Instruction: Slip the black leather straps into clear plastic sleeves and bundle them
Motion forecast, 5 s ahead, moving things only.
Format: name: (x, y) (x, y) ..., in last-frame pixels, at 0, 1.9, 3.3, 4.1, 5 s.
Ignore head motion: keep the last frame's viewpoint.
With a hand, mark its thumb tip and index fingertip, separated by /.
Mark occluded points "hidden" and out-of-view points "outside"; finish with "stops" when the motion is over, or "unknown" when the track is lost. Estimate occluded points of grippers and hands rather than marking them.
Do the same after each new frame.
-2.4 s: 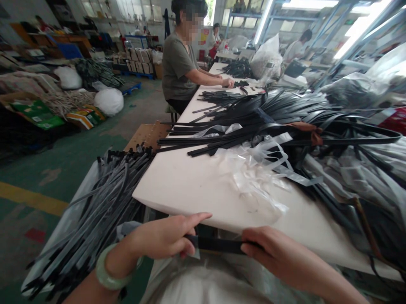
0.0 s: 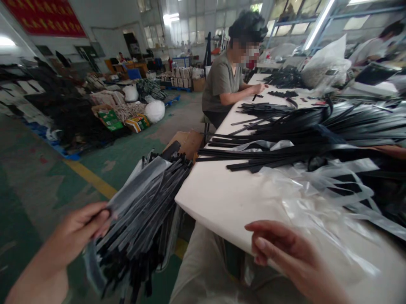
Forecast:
clear plastic sleeve: hidden (204, 229) (209, 226) (205, 233) (212, 242)
black leather strap: hidden hidden (299, 158) (295, 163) (290, 172)
left hand: (114, 211)/(118, 220) (199, 235)/(198, 235) (212, 191)/(203, 177) (226, 203)/(217, 184) (228, 205)/(223, 188)
right hand: (257, 239)/(247, 230) (327, 217)/(310, 207) (261, 175)/(254, 175) (244, 196)/(240, 200) (243, 202)/(246, 210)

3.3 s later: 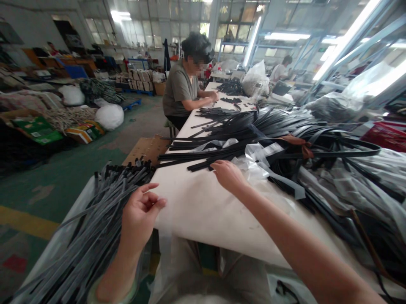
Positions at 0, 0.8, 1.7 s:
clear plastic sleeve: (165, 236) (162, 244) (170, 251)
black leather strap: (238, 155) (230, 160) (229, 168)
left hand: (167, 199)/(158, 186) (182, 208)/(174, 190) (184, 209)/(180, 193)
right hand: (214, 174)/(210, 174) (196, 196)/(194, 201) (196, 202)/(199, 209)

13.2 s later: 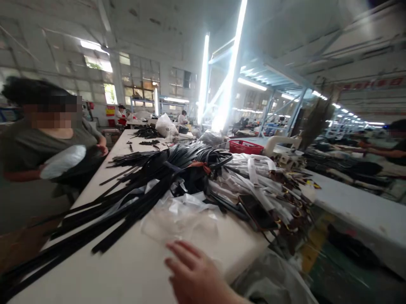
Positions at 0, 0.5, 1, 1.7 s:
right hand: (183, 257)/(174, 245) (200, 164)/(201, 161) (206, 150)/(204, 155) (205, 169)/(207, 167)

